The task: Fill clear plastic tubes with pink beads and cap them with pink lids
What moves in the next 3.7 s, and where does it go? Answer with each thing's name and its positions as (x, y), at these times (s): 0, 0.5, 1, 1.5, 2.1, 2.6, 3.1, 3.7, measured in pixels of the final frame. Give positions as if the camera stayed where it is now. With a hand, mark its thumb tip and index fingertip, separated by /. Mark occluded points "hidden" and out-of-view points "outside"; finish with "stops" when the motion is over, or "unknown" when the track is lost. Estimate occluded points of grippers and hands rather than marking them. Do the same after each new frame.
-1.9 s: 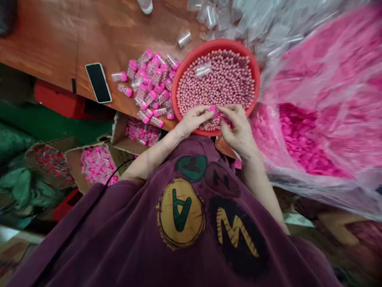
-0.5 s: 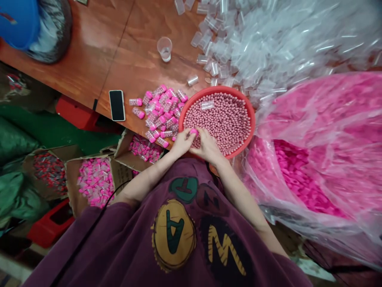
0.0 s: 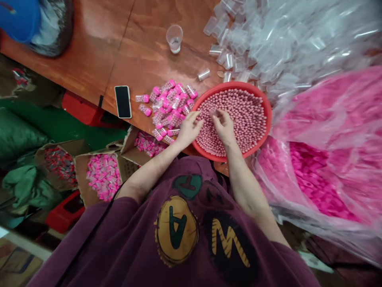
clear plastic tube: (214, 113) (218, 124) (233, 129) (248, 135) (241, 143) (230, 143) (228, 140) (231, 143)
pink lid: hidden hidden hidden hidden (247, 137) (242, 139) (239, 134) (233, 138)
left hand: (202, 120)/(202, 114) (215, 126)/(217, 119) (226, 132)/(230, 132) (241, 143)/(244, 129) (243, 146)/(242, 141) (233, 142)/(232, 139) (229, 138)/(234, 136) (234, 139)/(235, 140)
right hand: (212, 115)/(213, 110) (232, 133)/(225, 132) (296, 155)/(296, 157) (329, 169)/(322, 167) (251, 145)/(252, 133) (246, 138)/(240, 133) (237, 138)/(237, 132) (238, 140)/(231, 138)

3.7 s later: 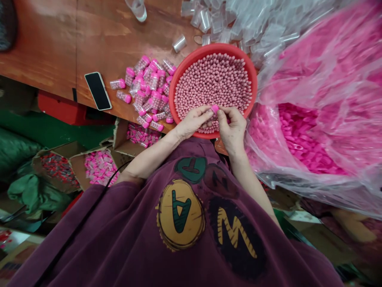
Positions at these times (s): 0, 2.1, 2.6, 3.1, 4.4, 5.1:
clear plastic tube: (212, 115) (189, 113) hidden hidden hidden hidden
pink lid: (215, 108) (189, 104) hidden hidden hidden hidden
clear plastic tube: (180, 44) (180, 44) (180, 44) (183, 40) (210, 99) (222, 109)
left hand: (217, 110)/(218, 111) (199, 103)/(192, 108) (172, 58)/(178, 58) (192, 44)/(188, 30) (210, 107)/(214, 105) (223, 109)/(226, 105)
right hand: (218, 110)/(214, 110) (182, 119)/(185, 108) (191, 113)/(188, 110) (198, 104)/(200, 94) (285, 128)/(284, 130) (295, 124)/(296, 117)

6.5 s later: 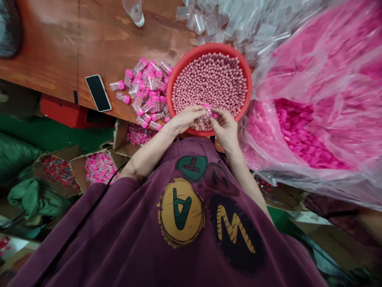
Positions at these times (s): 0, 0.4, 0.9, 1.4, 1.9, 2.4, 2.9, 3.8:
clear plastic tube: (205, 116) (207, 116) (206, 115) (210, 118) (210, 127) (212, 122) (210, 123) (173, 101)
pink lid: (211, 110) (212, 108) (211, 106) (211, 108) (216, 117) (215, 114) (211, 114) (177, 94)
left hand: (209, 111)/(209, 114) (208, 112)/(212, 110) (208, 113)/(210, 110) (214, 113)/(213, 112) (219, 122)/(216, 123) (213, 114)/(215, 118) (212, 117)/(214, 121) (177, 99)/(179, 95)
right hand: (209, 116)/(209, 110) (212, 114)/(213, 110) (212, 114)/(212, 109) (218, 120)/(212, 109) (224, 105)/(214, 100) (201, 129)/(210, 107) (200, 127)/(208, 112) (185, 124)/(187, 107)

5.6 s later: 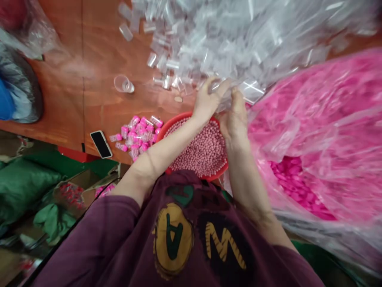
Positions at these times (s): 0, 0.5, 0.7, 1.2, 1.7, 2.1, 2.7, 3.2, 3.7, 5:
bunch of clear plastic tubes: (224, 96) (192, 155) (180, 156) stops
clear plastic tube: hidden hidden hidden hidden (198, 149) (182, 127) (198, 148) (197, 170) (187, 170) (187, 179)
pink lid: hidden hidden hidden hidden hidden hidden hidden (203, 164) (195, 167) (187, 173)
right hand: (231, 90)/(223, 87) (190, 164)/(192, 154) (191, 169)/(192, 160) (203, 154)/(205, 144) (202, 155)/(202, 147) (217, 169)/(214, 162) (283, 163)/(280, 164) (207, 169)/(210, 161) (198, 172)/(195, 164) (181, 181)/(185, 169)

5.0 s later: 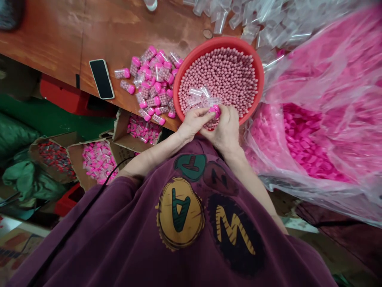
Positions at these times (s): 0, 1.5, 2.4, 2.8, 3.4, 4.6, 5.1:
clear plastic tube: hidden hidden (223, 89) (223, 91) (234, 105) (218, 109) (219, 110)
pink lid: hidden hidden hidden hidden (245, 98) (224, 101) (223, 102)
left hand: (217, 112)/(218, 111) (183, 87)/(184, 80) (221, 95)/(225, 93) (226, 94)/(232, 88) (248, 102)/(242, 109) (226, 99)/(225, 105) (228, 103)/(225, 106)
right hand: (202, 123)/(212, 106) (215, 102)/(213, 97) (298, 127)/(293, 123) (298, 124)/(298, 121) (247, 99)/(245, 95) (225, 107)/(223, 101) (215, 113)/(221, 99)

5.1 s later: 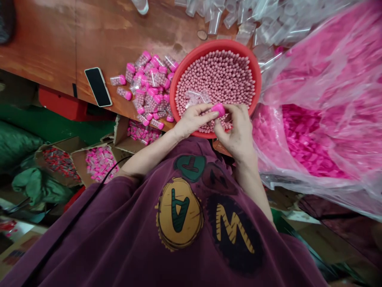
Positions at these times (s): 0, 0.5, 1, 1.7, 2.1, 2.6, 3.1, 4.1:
clear plastic tube: (215, 117) (214, 120) (161, 102) hidden hidden hidden hidden hidden
pink lid: (218, 109) (216, 110) (164, 96) hidden hidden hidden hidden hidden
clear plastic tube: hidden hidden hidden hidden (222, 94) (230, 104) (215, 112) (207, 112)
pink lid: hidden hidden hidden hidden hidden hidden (252, 104) (212, 106)
left hand: (223, 111)/(221, 112) (226, 110)/(221, 115) (168, 100)/(169, 97) (208, 87)/(212, 87) (223, 101)/(225, 97) (231, 99)/(237, 99) (217, 103)/(224, 105) (212, 108)/(214, 109)
right hand: (212, 120)/(217, 106) (202, 123)/(214, 106) (200, 106)/(205, 97) (228, 113)/(225, 110) (292, 124)/(289, 121) (283, 122)/(294, 118) (255, 107)/(249, 104) (216, 109)/(212, 103)

